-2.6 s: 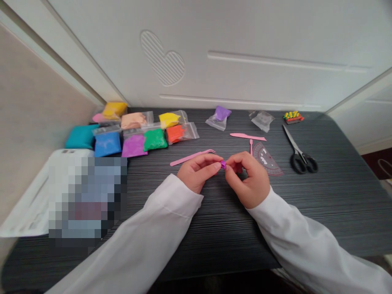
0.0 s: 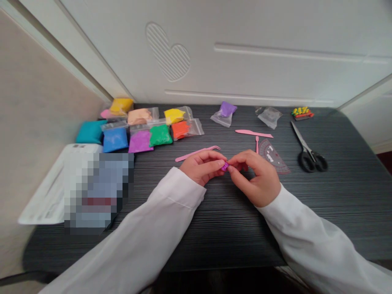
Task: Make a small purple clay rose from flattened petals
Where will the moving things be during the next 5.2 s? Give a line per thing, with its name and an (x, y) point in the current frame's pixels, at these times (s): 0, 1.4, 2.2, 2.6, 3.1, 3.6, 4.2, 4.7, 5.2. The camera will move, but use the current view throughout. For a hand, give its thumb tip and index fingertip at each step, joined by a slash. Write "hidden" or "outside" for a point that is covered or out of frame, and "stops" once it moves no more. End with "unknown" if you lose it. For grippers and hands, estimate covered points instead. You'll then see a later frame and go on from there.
small magenta-purple clay rose: (225, 167) (225, 166) (232, 166) (232, 167) (231, 167) (241, 150) (241, 140) (243, 143) (242, 144)
left hand: (227, 163)/(226, 159) (225, 162)/(225, 159) (232, 175)/(231, 163) (232, 173)/(231, 163) (232, 173)/(232, 164) (218, 159)/(217, 148) (199, 151)/(198, 148) (196, 149)/(196, 143) (219, 122)/(218, 116)
right hand: (233, 171)/(228, 166) (232, 169)/(227, 165) (235, 169)/(232, 166) (233, 169)/(232, 168) (233, 168)/(232, 167) (244, 153)/(243, 151) (247, 141)/(244, 141) (250, 143)/(247, 142) (256, 141)/(252, 139)

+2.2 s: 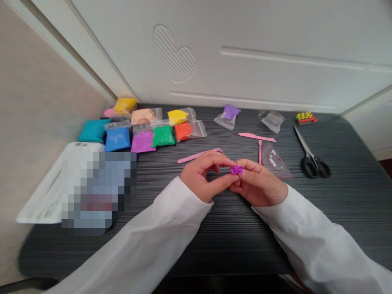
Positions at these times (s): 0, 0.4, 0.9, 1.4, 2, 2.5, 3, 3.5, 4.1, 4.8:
small magenta-purple clay rose: (236, 170) (236, 171) (236, 171) (245, 154) (245, 144) (246, 146) stops
zip bag of violet clay: (228, 116) (228, 116) (228, 116) (228, 116) (228, 116) (228, 116) (228, 116) (229, 116) (224, 133) (225, 172)
left hand: (237, 179)/(236, 167) (237, 177)/(236, 167) (237, 177)/(237, 168) (222, 162)/(221, 151) (202, 153)/(201, 149) (199, 151)/(199, 145) (223, 125)/(222, 119) (223, 119)/(216, 116) (219, 129)/(216, 125) (210, 172)/(212, 173)
right hand: (239, 173)/(236, 170) (238, 173)/(237, 172) (238, 172)/(236, 171) (249, 157)/(247, 155) (250, 145)/(247, 144) (253, 147)/(250, 145) (259, 145)/(255, 142) (260, 143)/(256, 140) (259, 146)/(262, 127) (231, 176)/(227, 163)

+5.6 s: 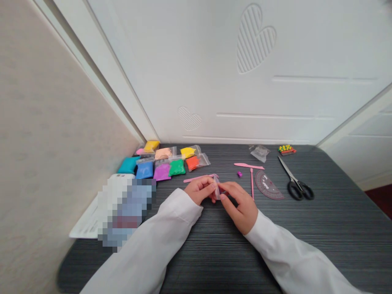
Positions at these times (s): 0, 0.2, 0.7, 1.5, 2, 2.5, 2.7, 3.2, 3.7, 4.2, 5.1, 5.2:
zip bag of violet clay: (218, 188) (219, 188) (217, 188) (220, 186) (218, 180) (216, 180) (216, 180) (219, 184) (219, 184) (219, 182) (224, 179) (224, 180)
left hand: (218, 186)/(216, 191) (216, 183)/(216, 191) (217, 185)/(217, 191) (219, 187)/(218, 191) (222, 188)/(218, 193) (219, 187)/(218, 193) (221, 189)/(218, 192) (224, 193)/(221, 195) (225, 193)/(221, 197) (225, 193)/(221, 197) (225, 195)/(225, 193) (225, 195)/(225, 193)
right hand: (224, 198)/(216, 186) (224, 200)/(215, 186) (223, 200)/(215, 186) (225, 192)/(222, 194) (224, 196)/(222, 196) (227, 194)/(219, 194) (228, 194)/(220, 193) (229, 192)/(222, 193) (229, 192)/(222, 194) (229, 194)/(221, 193) (228, 194)/(225, 193) (227, 195)/(224, 193)

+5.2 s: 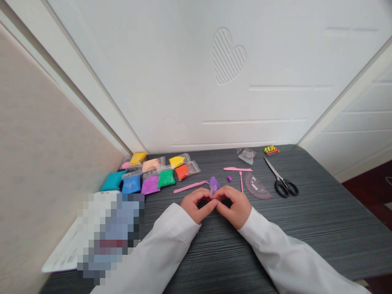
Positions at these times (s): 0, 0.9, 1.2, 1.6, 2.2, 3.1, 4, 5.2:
zip bag of violet clay: (214, 186) (212, 190) (209, 188) (210, 187) (212, 190) (213, 192) (212, 197) (209, 199)
left hand: (215, 202)/(216, 200) (213, 203)/(213, 207) (209, 199)/(208, 201) (209, 197)/(210, 183) (211, 199)/(214, 193) (210, 191)/(207, 186) (212, 196)/(211, 192) (214, 200)/(214, 201)
right hand: (217, 202)/(214, 200) (221, 197)/(219, 198) (218, 200)/(215, 199) (222, 196)/(219, 197) (222, 195)/(216, 191) (223, 193)/(218, 188) (218, 201)/(214, 194) (218, 202)/(211, 197)

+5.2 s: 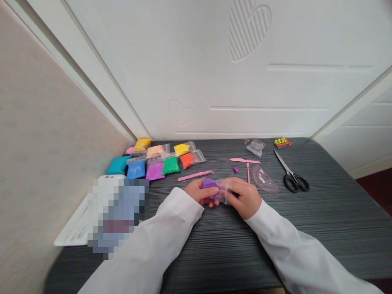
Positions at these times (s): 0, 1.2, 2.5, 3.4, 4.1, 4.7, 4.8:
zip bag of violet clay: (215, 189) (214, 187) (197, 169) (207, 175) stops
small lump of violet clay: hidden (232, 187) (219, 197) (226, 191) (227, 189) (223, 204) (222, 209)
left hand: (220, 191)/(220, 192) (216, 186)/(216, 185) (200, 171)/(199, 166) (208, 176)/(204, 170) (199, 170)/(197, 165) (210, 179)/(210, 169) (209, 179)/(209, 169)
right hand: (224, 192)/(217, 187) (229, 188)/(225, 188) (219, 200)/(213, 194) (226, 191)/(224, 189) (225, 193)/(233, 194) (229, 223)/(223, 204) (230, 236)/(223, 209)

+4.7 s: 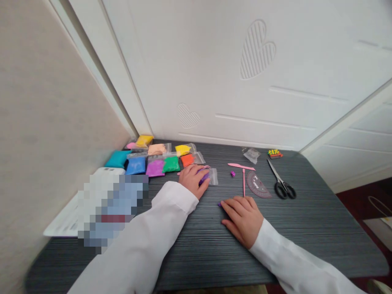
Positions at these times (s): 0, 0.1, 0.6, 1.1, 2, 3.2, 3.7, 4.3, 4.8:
right hand: (225, 222)/(220, 204) (225, 234)/(220, 209) (221, 247)/(219, 210) (226, 206)/(224, 189) (217, 228)/(216, 198) (215, 234)/(214, 198) (214, 232)/(215, 196) (212, 240)/(210, 203) (213, 233)/(212, 199)

